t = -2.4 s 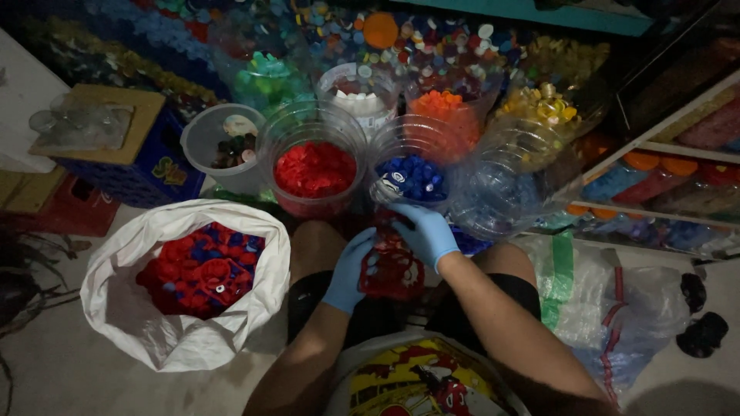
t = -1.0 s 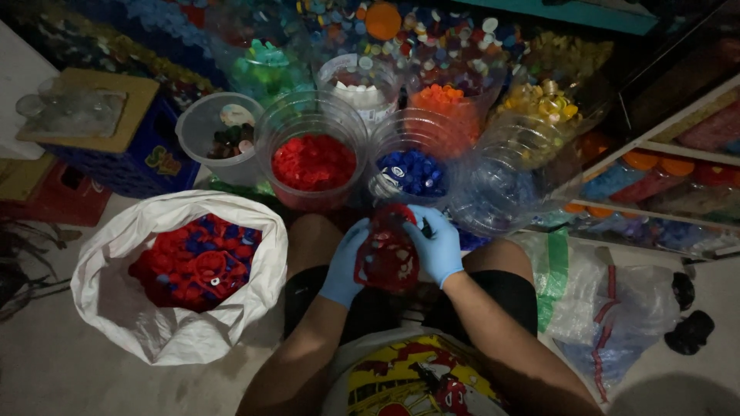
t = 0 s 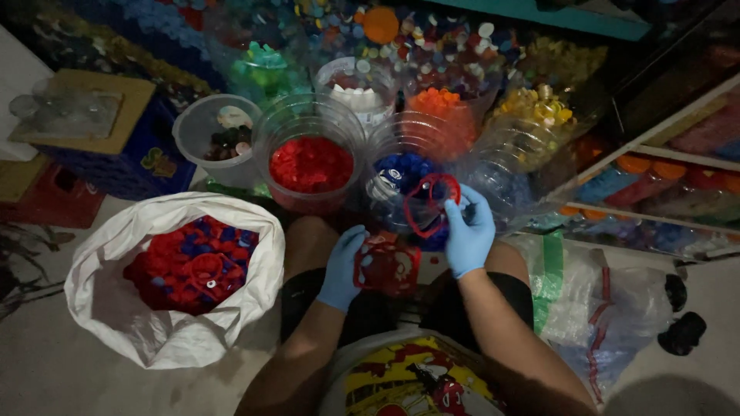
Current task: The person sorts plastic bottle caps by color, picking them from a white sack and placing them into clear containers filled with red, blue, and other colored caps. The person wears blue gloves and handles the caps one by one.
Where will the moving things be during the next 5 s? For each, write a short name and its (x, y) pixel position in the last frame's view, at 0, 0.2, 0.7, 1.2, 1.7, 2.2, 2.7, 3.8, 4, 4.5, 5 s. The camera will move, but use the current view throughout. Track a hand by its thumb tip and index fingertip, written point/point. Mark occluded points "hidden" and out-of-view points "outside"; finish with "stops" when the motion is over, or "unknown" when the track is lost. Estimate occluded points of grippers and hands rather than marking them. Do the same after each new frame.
red plastic bottle handle ring: (430, 205) (422, 194) (348, 125) hidden hidden hidden hidden hidden hidden hidden hidden
red plastic bottle handle ring: (387, 265) (387, 264) (384, 262) (386, 263) (385, 263) (385, 260) (396, 251) (398, 234) (404, 230) (412, 217) (397, 189)
left hand: (361, 233)/(362, 229) (360, 231)/(362, 227) (359, 226)/(362, 222) (359, 229)/(362, 225) (359, 229)/(361, 224) (355, 230)/(357, 224) (369, 224)/(380, 224) (359, 223)/(367, 227) (363, 226)/(371, 228) (362, 231)/(371, 225) (353, 226)/(356, 218)
right hand: (444, 203)/(454, 189) (436, 193)/(448, 176) (359, 129)/(366, 107) (319, 127)/(329, 99) (391, 213)/(392, 198) (402, 260)/(402, 254) (416, 252)/(418, 241) (415, 251)/(413, 243) (423, 250)/(421, 246) (422, 243)/(424, 243) (423, 201)/(418, 202)

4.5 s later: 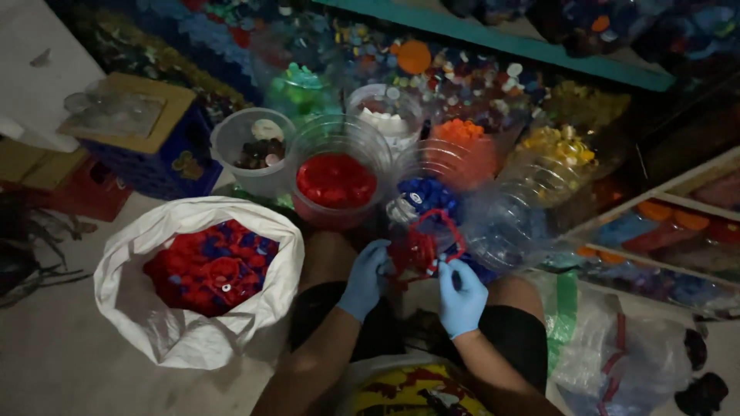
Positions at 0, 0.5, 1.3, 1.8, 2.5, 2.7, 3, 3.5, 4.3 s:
red plastic bottle handle ring: (435, 238) (424, 210) (359, 114) (341, 157) (341, 157) (341, 157) (341, 157) hidden hidden
red plastic bottle handle ring: (407, 259) (399, 253) (405, 249) (407, 246) (407, 249) (408, 241) (402, 178) (357, 124) (356, 164)
left hand: (383, 247)/(391, 243) (374, 242)/(378, 234) (382, 245)/(381, 234) (382, 245)/(382, 233) (383, 241)/(389, 233) (380, 237)/(387, 231) (382, 237)/(390, 233) (381, 236)/(380, 233) (362, 239)/(368, 230)
right hand: (441, 265)/(443, 265) (447, 224)/(442, 224) (371, 134)/(370, 135) (394, 176)/(392, 166) (423, 262)/(426, 251) (432, 252)/(433, 238) (423, 186)/(425, 169) (368, 123)/(372, 109) (400, 229)/(399, 210)

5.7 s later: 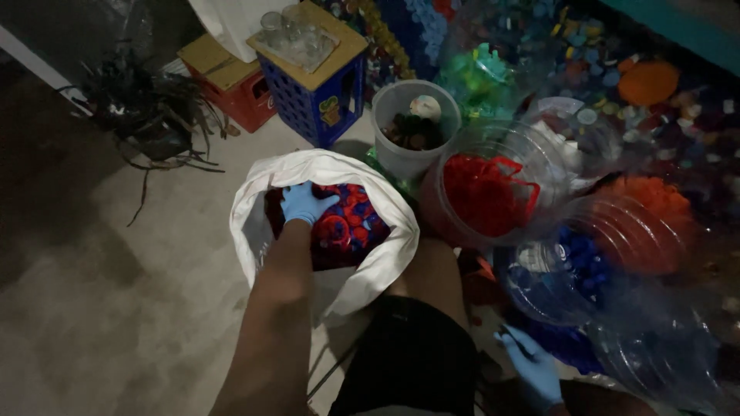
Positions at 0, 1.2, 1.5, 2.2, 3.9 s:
handful of red and blue bottle caps: hidden hidden (321, 196) (308, 210) (344, 197)
left hand: (338, 202)/(312, 182) (346, 232)/(347, 206) (325, 198)/(328, 192) (304, 198)/(309, 194) (350, 203)/(346, 198)
right hand: (516, 340)/(508, 326) (496, 337)/(494, 325) (497, 338)/(494, 323) (504, 344)/(495, 328) (492, 341)/(487, 335)

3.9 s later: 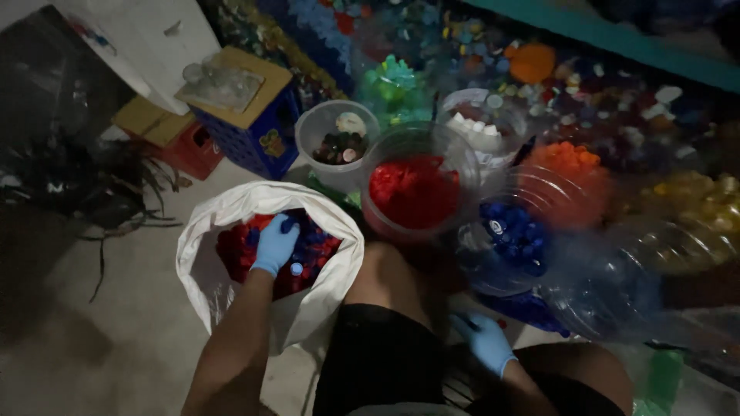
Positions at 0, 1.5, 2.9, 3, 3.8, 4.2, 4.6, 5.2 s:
handful of red and blue bottle caps: (288, 225) (478, 325) (469, 315) (469, 314) (474, 315) stops
left hand: (295, 230)/(291, 226) (503, 310)/(489, 323) (487, 298)/(487, 306) (489, 296)/(491, 304) (489, 295)/(489, 302) (489, 288)/(488, 294) (492, 293)/(489, 304) (494, 293)/(493, 303)
right hand: (457, 325)/(453, 321) (484, 319)/(496, 304) (548, 228)/(576, 209) (561, 236)/(584, 218) (464, 324)/(479, 299) (480, 323)/(489, 307) (533, 252)/(550, 234) (551, 226)/(564, 213)

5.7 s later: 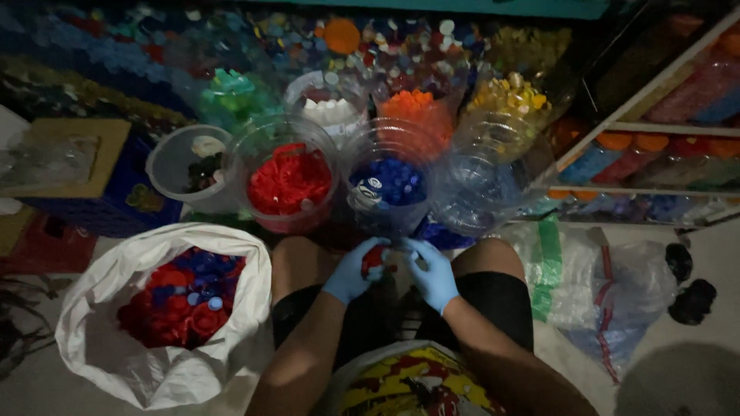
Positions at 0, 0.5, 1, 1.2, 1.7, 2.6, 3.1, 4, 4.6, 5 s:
red bottle cap: hidden hidden hidden (378, 253) (303, 171) hidden hidden hidden hidden hidden
red bottle cap: hidden hidden hidden hidden hidden hidden hidden (392, 252) (311, 171) (306, 159)
left hand: (377, 237)/(387, 243) (385, 231)/(390, 242) (384, 240)/(384, 248) (374, 236)/(378, 243) (373, 236)/(376, 247) (377, 240)/(388, 246) (393, 241)/(399, 253) (383, 236)/(391, 239) (378, 238)/(381, 258) (376, 234)/(378, 256)
right hand: (409, 256)/(401, 243) (380, 269)/(381, 248) (377, 274)/(379, 257) (374, 261)/(375, 242) (297, 178)/(297, 159) (394, 265)/(393, 256) (386, 263)/(388, 255) (386, 263)/(394, 247) (309, 180)/(315, 167) (300, 164)/(304, 147)

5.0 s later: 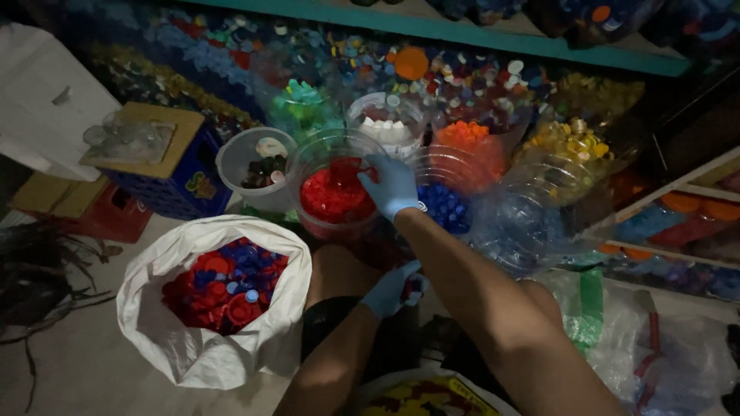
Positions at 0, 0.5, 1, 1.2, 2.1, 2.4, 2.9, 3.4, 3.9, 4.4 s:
handful of red and blue bottle caps: (412, 288) (415, 281) (412, 273) (415, 279) (409, 278) (406, 276) (408, 276) (410, 275) (419, 279) (429, 287)
red bottle cap: hidden hidden hidden hidden (409, 273) (390, 218) (356, 161) hidden hidden hidden
left hand: (424, 255)/(423, 277) (431, 255)/(430, 271) (419, 250)/(426, 254) (425, 252)/(432, 257) (419, 252)/(423, 256) (417, 259)/(418, 263) (412, 254)/(416, 263) (418, 254)/(420, 261) (429, 259)/(435, 262) (422, 298)/(436, 266)
right hand: (362, 176)/(369, 160) (427, 242)/(426, 230) (419, 289)/(426, 266) (410, 293)/(414, 271) (414, 286)/(415, 268) (389, 229)/(391, 209) (352, 170)/(356, 152) (389, 199)/(393, 183) (436, 292)/(435, 273) (428, 288)/(433, 266)

